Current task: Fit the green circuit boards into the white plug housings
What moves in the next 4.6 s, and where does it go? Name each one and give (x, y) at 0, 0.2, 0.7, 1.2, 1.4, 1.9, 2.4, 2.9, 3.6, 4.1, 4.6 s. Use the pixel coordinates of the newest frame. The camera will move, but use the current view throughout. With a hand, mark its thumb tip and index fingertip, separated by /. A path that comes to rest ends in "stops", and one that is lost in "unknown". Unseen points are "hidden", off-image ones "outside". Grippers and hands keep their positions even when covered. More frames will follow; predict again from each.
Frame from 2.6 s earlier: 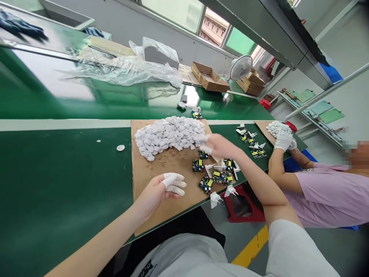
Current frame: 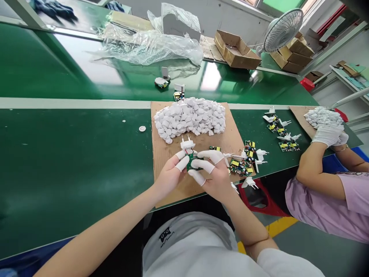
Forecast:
green circuit board with white plug: (193, 160) (197, 162) (197, 163) (196, 164) (197, 164) (195, 166) (191, 169) (191, 165) (195, 165) (194, 165) (191, 165)
left hand: (196, 157)/(196, 155) (198, 160)/(198, 156) (207, 173)/(197, 161) (199, 165)/(201, 158) (199, 163)/(203, 158) (196, 163)/(197, 158) (197, 165)/(191, 164) (205, 168)/(197, 161) (202, 162)/(201, 162) (201, 161)/(199, 162) (197, 163)/(195, 164)
right hand: (194, 167)/(191, 167) (195, 165)/(202, 153) (195, 168)/(194, 158) (193, 166)/(194, 157) (197, 163)/(195, 158) (200, 164)/(194, 158) (186, 172)/(190, 160) (190, 165)/(191, 153) (194, 171)/(193, 151) (197, 163)/(191, 153) (197, 159)/(191, 154)

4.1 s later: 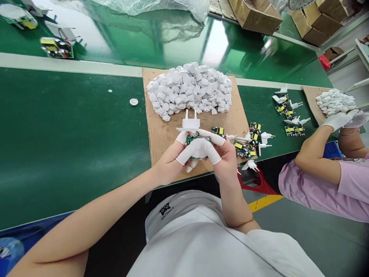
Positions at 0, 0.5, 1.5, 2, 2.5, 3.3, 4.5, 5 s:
left hand: (206, 141)/(202, 142) (201, 143)/(198, 144) (202, 145)/(199, 145) (202, 147)/(202, 139) (205, 153)/(203, 155) (206, 147)/(196, 148) (207, 161)/(205, 144) (206, 154)/(202, 156)
right hand: (201, 143)/(193, 133) (201, 138)/(193, 134) (194, 151)/(189, 133) (198, 156)/(192, 132) (203, 142)/(196, 137) (190, 159)/(189, 134) (192, 149)/(192, 134) (205, 139)/(193, 137)

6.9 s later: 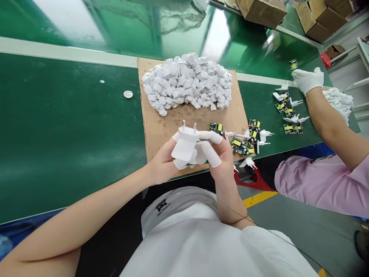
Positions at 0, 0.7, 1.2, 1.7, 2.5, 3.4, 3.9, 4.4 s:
green circuit board with white plug: (197, 152) (202, 137) (193, 133) (191, 131) (193, 135) (196, 149) (196, 149) (195, 152)
white putty pad: hidden hidden hidden hidden (199, 147) (194, 153) (192, 153) (190, 157)
left hand: (199, 153)/(198, 143) (199, 142)/(205, 133) (191, 130)/(193, 123) (188, 129)/(188, 126) (194, 149)/(190, 127) (191, 142)/(185, 143) unknown
right hand: (198, 141)/(189, 137) (198, 153)/(192, 131) (215, 87)/(209, 69) (212, 75)/(202, 67) (196, 147)/(196, 147) (190, 166)/(195, 139) (187, 166)/(188, 152) (187, 167)/(182, 162)

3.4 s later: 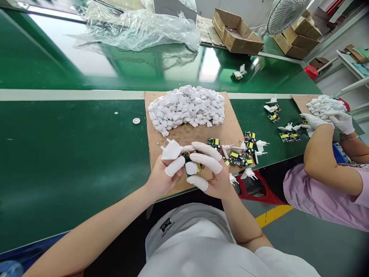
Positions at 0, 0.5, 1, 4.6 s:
green circuit board with white plug: (193, 164) (193, 164) (191, 166) (185, 167)
white putty pad: (191, 168) (190, 168) (188, 171) (184, 170)
right hand: (188, 179)/(190, 155) (187, 180)/(185, 167) (186, 180)/(181, 176) (185, 184)/(183, 151)

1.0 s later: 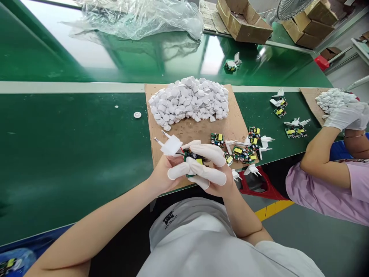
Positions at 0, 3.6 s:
left hand: (193, 165)/(197, 151) (190, 161)/(187, 156)
right hand: (189, 177)/(184, 172) (188, 180)/(186, 147)

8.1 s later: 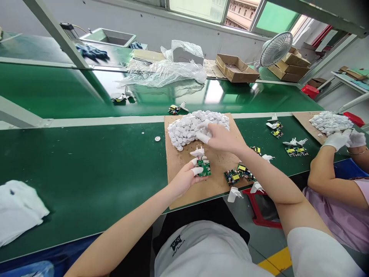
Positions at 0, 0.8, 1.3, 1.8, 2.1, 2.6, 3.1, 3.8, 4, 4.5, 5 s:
left hand: (206, 169)/(208, 161) (201, 159)/(205, 162) (200, 159)/(201, 159) (210, 162)/(204, 164) (213, 168)/(206, 168) (200, 165)/(197, 159) (231, 194)/(225, 176) (246, 226)/(247, 210) (245, 242)/(258, 241) outside outside
right hand: (202, 137)/(200, 136) (210, 134)/(205, 129) (203, 165)/(201, 166) (209, 163)/(204, 154) (211, 165)/(206, 155) (221, 171)/(217, 160) (215, 178)/(214, 158) (222, 206)/(215, 179) (223, 222)/(212, 190) (238, 268)/(224, 220) outside/(227, 237)

